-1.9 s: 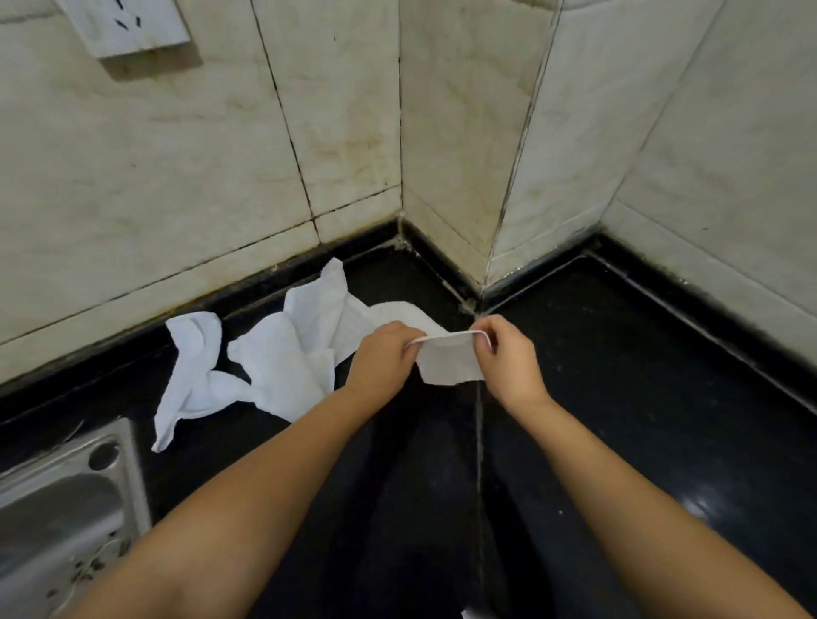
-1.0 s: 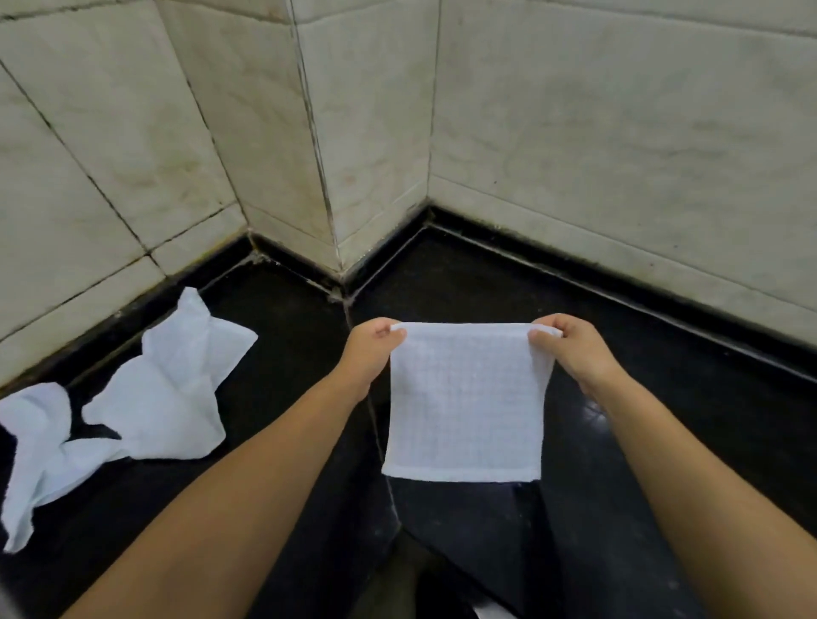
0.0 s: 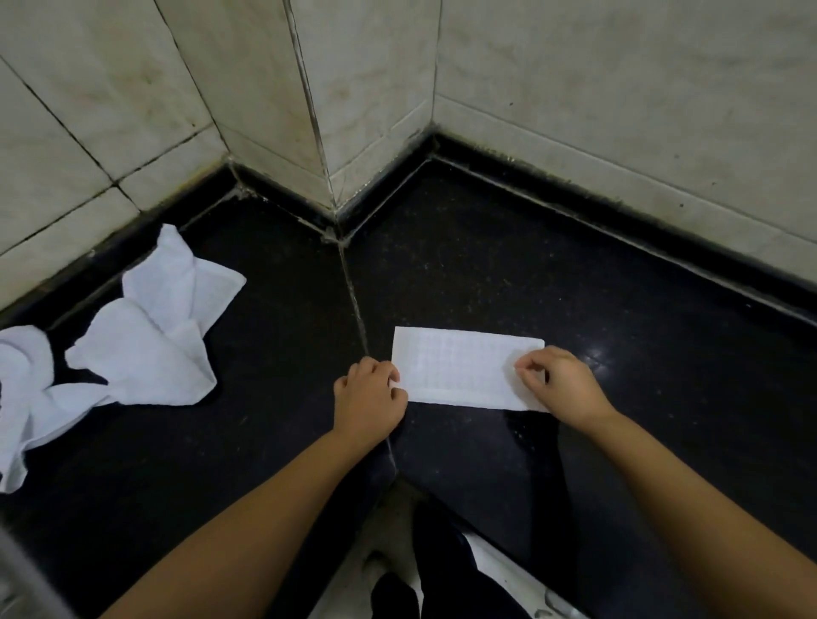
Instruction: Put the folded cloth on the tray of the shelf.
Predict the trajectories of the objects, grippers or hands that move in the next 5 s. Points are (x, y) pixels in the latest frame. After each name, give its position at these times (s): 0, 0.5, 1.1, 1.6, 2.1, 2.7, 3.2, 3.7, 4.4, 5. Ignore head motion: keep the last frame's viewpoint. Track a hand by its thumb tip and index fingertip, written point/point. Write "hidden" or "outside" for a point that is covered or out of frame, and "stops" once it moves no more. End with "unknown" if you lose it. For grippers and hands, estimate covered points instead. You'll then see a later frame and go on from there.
white square cloth: (466, 368) (451, 374) (505, 352) (510, 368) (508, 366) (500, 367) (517, 377) outside hidden hidden
left hand: (395, 381)/(396, 375) (397, 382)/(390, 382) (533, 387)/(537, 379) (475, 349)/(455, 339) (466, 324)/(466, 325) (472, 357)/(455, 352) (479, 357)/(470, 361) (703, 578)/(705, 573) unknown
right hand: (521, 371)/(517, 377) (403, 330)/(395, 328) (533, 340)/(532, 342) (533, 361)/(546, 371) (543, 348)/(540, 353) (525, 368)/(536, 370) (534, 389)/(525, 376) outside unknown

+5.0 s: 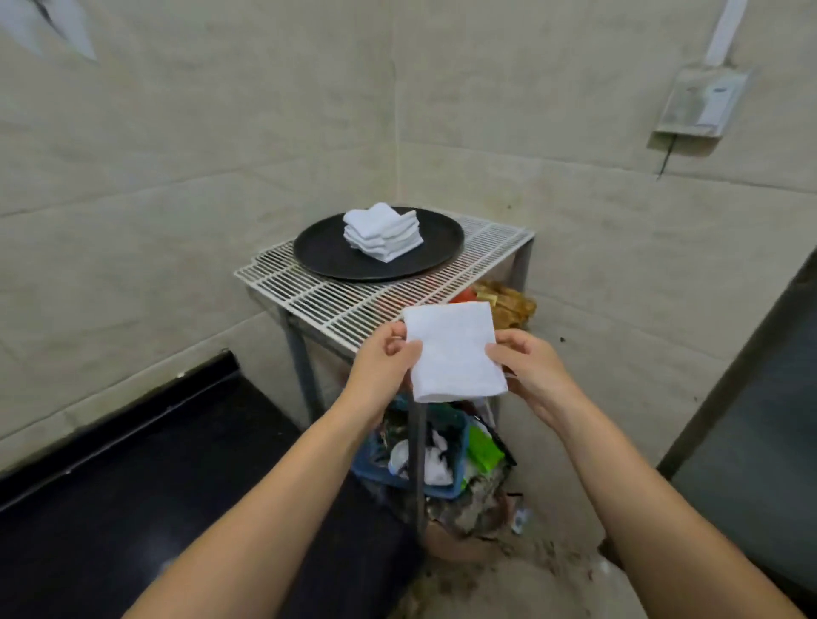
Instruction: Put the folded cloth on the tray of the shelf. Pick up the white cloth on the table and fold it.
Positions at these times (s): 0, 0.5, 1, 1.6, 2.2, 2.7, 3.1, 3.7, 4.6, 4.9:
white square cloth: (453, 351) (395, 174) (391, 200) (405, 198) hidden hidden hidden hidden hidden hidden
left hand: (420, 344)/(421, 343) (363, 195)/(361, 191) (356, 227)/(352, 230) (235, 343)/(229, 355) unknown
right hand: (485, 350)/(480, 343) (402, 183)/(398, 179) (390, 212)/(384, 211) (267, 303)/(251, 302) outside unknown

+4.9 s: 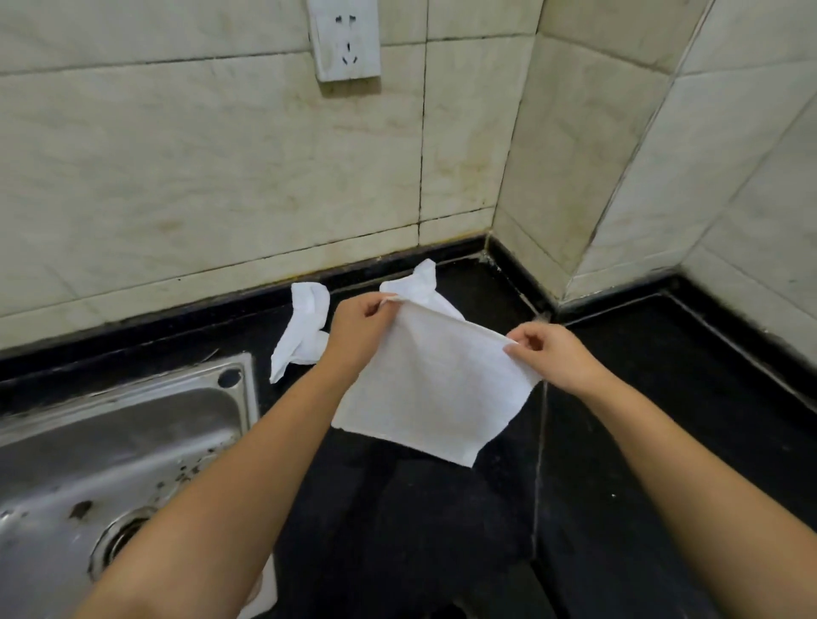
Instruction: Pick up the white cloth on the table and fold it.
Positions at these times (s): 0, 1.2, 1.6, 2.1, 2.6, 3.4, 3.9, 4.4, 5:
white square cloth: (437, 380) (453, 423) (455, 436) (458, 436) (450, 439) (417, 447) (420, 445) (433, 416) outside
left hand: (393, 295)/(407, 301) (386, 383)/(390, 384) (393, 461)/(402, 459) (461, 469)/(455, 454) (519, 455)/(524, 436) (381, 464)/(373, 442) (393, 435)/(373, 426) (411, 412)/(402, 419) (649, 596)/(657, 597)
right hand: (505, 346)/(501, 351) (502, 372)/(500, 373) (523, 444)/(516, 442) (520, 394)/(515, 395) (506, 396)/(508, 398) (389, 410)/(393, 415) (443, 421)/(461, 436) (456, 412)/(463, 416) outside

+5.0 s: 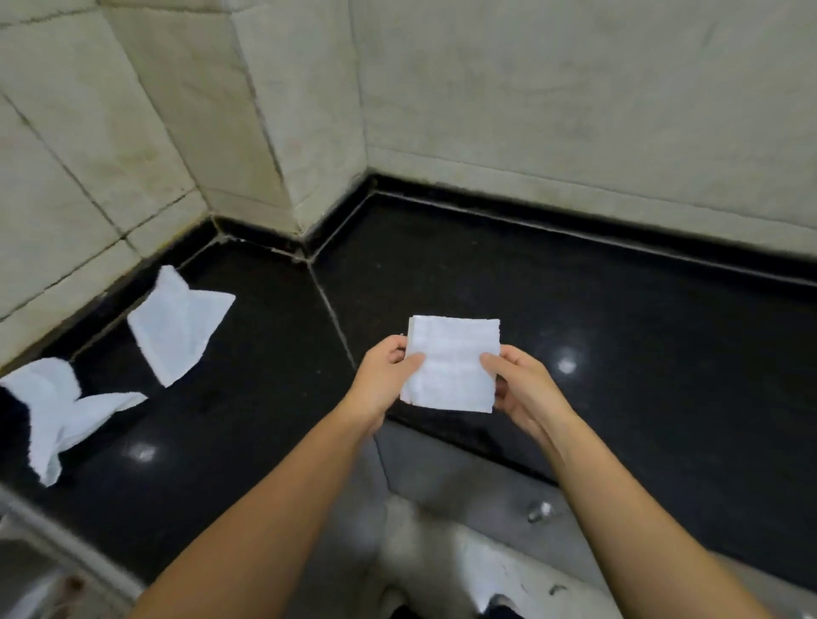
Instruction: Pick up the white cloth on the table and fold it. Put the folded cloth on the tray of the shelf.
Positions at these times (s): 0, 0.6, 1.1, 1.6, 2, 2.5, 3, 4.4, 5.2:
white square cloth: (451, 364) outside hidden hidden hidden hidden hidden hidden hidden
left hand: (419, 358)/(425, 356) outside outside unknown
right hand: (480, 360)/(472, 358) outside unknown

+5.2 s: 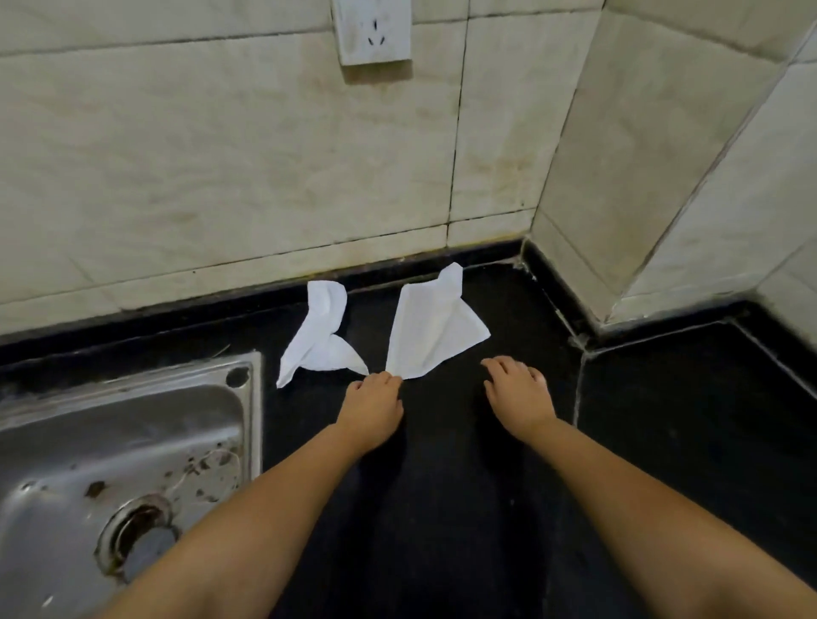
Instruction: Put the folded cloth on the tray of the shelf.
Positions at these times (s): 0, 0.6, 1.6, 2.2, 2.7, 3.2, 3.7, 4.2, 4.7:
white square cloth: (431, 325) (436, 316) (472, 472) (465, 478) (469, 482) (463, 477) (431, 472) (425, 473) (429, 463)
left hand: (399, 394)/(399, 376) (399, 360)/(402, 352) (407, 379)/(414, 383) (386, 470)/(399, 472) (404, 488)/(421, 479) (538, 526)/(536, 492) (443, 488)/(445, 482) (388, 473)/(392, 463) (398, 460)/(407, 444)
right hand: (488, 378)/(483, 356) (483, 332)/(483, 329) (552, 407)/(545, 405) (547, 508)/(534, 502) (575, 497)/(550, 482) (540, 461)/(546, 459) (474, 439)/(465, 435) (418, 432)/(418, 425) (421, 423)/(422, 431)

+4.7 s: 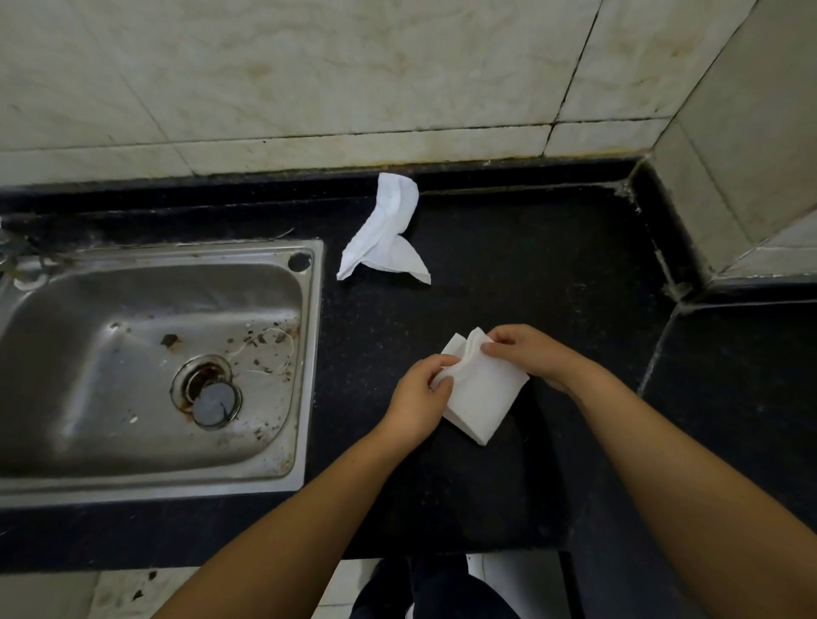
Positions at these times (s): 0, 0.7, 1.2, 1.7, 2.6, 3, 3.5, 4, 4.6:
white square cloth: (481, 384) (472, 385) (470, 390) (554, 436) hidden hidden hidden hidden hidden
left hand: (450, 375)/(461, 362) (448, 355)/(432, 341) (443, 375)/(436, 372) (523, 411)/(523, 408) unknown
right hand: (479, 345)/(477, 353) (525, 357)/(531, 369) (500, 393)/(505, 399) (595, 462)/(591, 444) unknown

